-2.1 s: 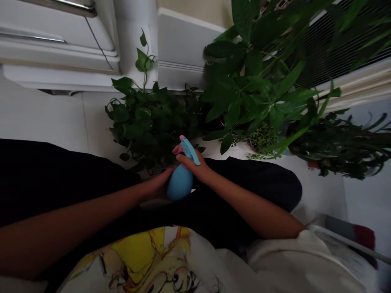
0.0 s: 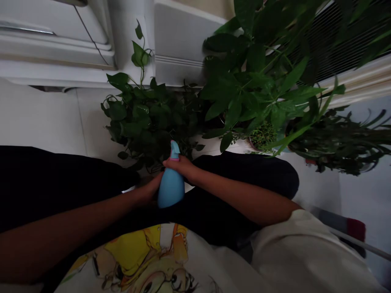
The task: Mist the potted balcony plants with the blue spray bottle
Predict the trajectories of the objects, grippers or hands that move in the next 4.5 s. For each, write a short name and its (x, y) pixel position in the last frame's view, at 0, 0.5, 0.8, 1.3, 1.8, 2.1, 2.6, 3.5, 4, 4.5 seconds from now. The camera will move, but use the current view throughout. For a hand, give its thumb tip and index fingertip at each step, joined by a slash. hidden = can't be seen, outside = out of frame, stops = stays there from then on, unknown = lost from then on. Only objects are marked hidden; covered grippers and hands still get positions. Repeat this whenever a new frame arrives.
left hand: (169, 168)/(176, 180) (169, 169)/(174, 177) (172, 169)/(179, 179) (172, 170)/(179, 182) (172, 170)/(179, 183) (170, 170)/(177, 180) (171, 168)/(176, 176) (170, 165)/(177, 174) (168, 170)/(175, 177) (169, 164)/(174, 169)
right hand: (162, 162)/(167, 163) (162, 162)/(165, 160) (161, 161)/(165, 162) (162, 162)/(167, 166) (162, 163)/(166, 163) (162, 164)/(166, 163) (161, 160)/(166, 154) (161, 162)/(159, 155) (156, 170)/(161, 161) (161, 163)/(162, 152)

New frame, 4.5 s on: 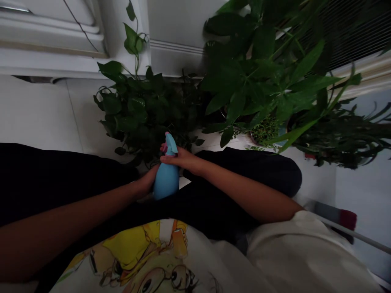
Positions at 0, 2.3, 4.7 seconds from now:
blue spray bottle: (167, 173) (164, 173) (159, 174)
left hand: (167, 160)/(173, 165) (165, 161)/(171, 167) (166, 151)/(160, 147)
right hand: (158, 160)/(160, 148) (158, 161)/(157, 148) (156, 191)/(160, 169)

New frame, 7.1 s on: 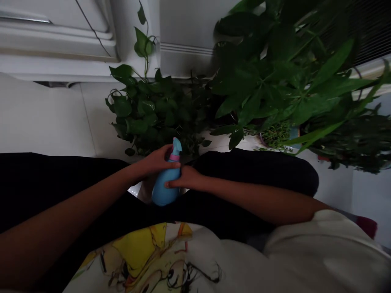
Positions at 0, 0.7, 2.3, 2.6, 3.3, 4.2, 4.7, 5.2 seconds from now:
blue spray bottle: (168, 178) (168, 176) (170, 170) (170, 177) (171, 177) (174, 176) (178, 175) (179, 177)
left hand: (180, 165)/(177, 148) (178, 164)/(173, 150) (178, 163)/(176, 152) (176, 168)/(175, 157) (176, 170)/(173, 160) (179, 165)/(177, 158) (182, 161)/(180, 159) (182, 166)/(180, 165)
right hand: (164, 187)/(167, 176) (165, 188)/(169, 173) (164, 149)/(169, 137) (162, 164)/(166, 156) (161, 163)/(168, 159) (163, 152)/(171, 153) (167, 149)/(172, 149) (167, 149)/(173, 156)

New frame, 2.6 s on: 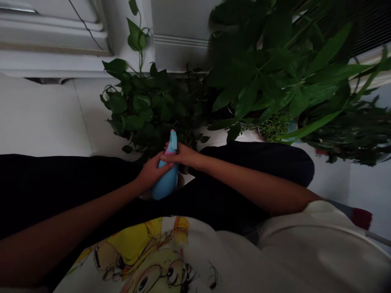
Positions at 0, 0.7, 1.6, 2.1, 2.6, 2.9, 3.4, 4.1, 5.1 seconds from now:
blue spray bottle: (167, 172) (168, 172) (171, 171) (175, 169) (176, 172) (174, 170) (173, 170) (174, 170) (181, 168)
left hand: (173, 163)/(172, 153) (172, 165)/(170, 155) (175, 160)/(174, 153) (179, 156)/(177, 154) (179, 160)/(177, 160) (176, 157)/(175, 156) (176, 158)/(175, 154) (176, 158)/(175, 155) (186, 159)/(182, 157)
right hand: (159, 159)/(163, 151) (157, 158)/(164, 154) (159, 147)/(167, 148) (163, 144)/(168, 144) (163, 144)/(170, 151) (162, 145)/(166, 148) (162, 143)/(164, 147) (161, 145)/(164, 148) (171, 143)/(173, 147)

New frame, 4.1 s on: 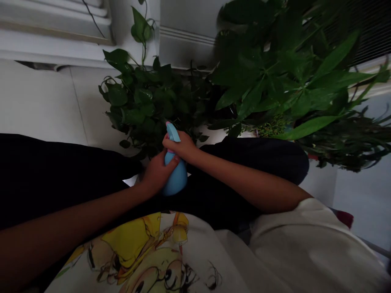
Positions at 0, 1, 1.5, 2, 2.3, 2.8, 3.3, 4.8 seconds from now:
blue spray bottle: (175, 167) (182, 165) (186, 165) (186, 165) (192, 160) (191, 160) (185, 160) (183, 169)
left hand: (177, 155)/(175, 152) (187, 156)/(182, 154) (191, 161)/(185, 159) (192, 156)/(187, 153) (197, 162)/(195, 143) (189, 180)/(192, 158) (182, 173)/(184, 157) (181, 179)/(187, 175)
right hand: (162, 141)/(165, 144) (173, 140)/(175, 143) (177, 144)/(178, 146) (177, 141)/(178, 142) (185, 138)/(185, 137) (181, 140)/(180, 134) (171, 137)/(171, 131) (165, 152)/(169, 147)

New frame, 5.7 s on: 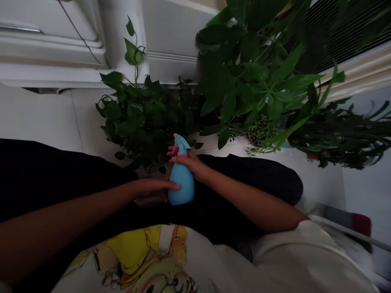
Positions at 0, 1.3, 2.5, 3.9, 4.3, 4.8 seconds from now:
blue spray bottle: (181, 177) (181, 178) (180, 175) (174, 174) (164, 173) (164, 171)
left hand: (181, 187)/(185, 183) (180, 188)/(186, 187) (181, 188)/(185, 181) (177, 189)/(183, 189) (163, 193)/(176, 187) (166, 188)/(176, 186)
right hand: (170, 159)/(169, 149) (171, 160)/(173, 158) (170, 160)/(172, 156) (160, 164)/(158, 159) (151, 165)/(150, 162) (152, 164)/(151, 159)

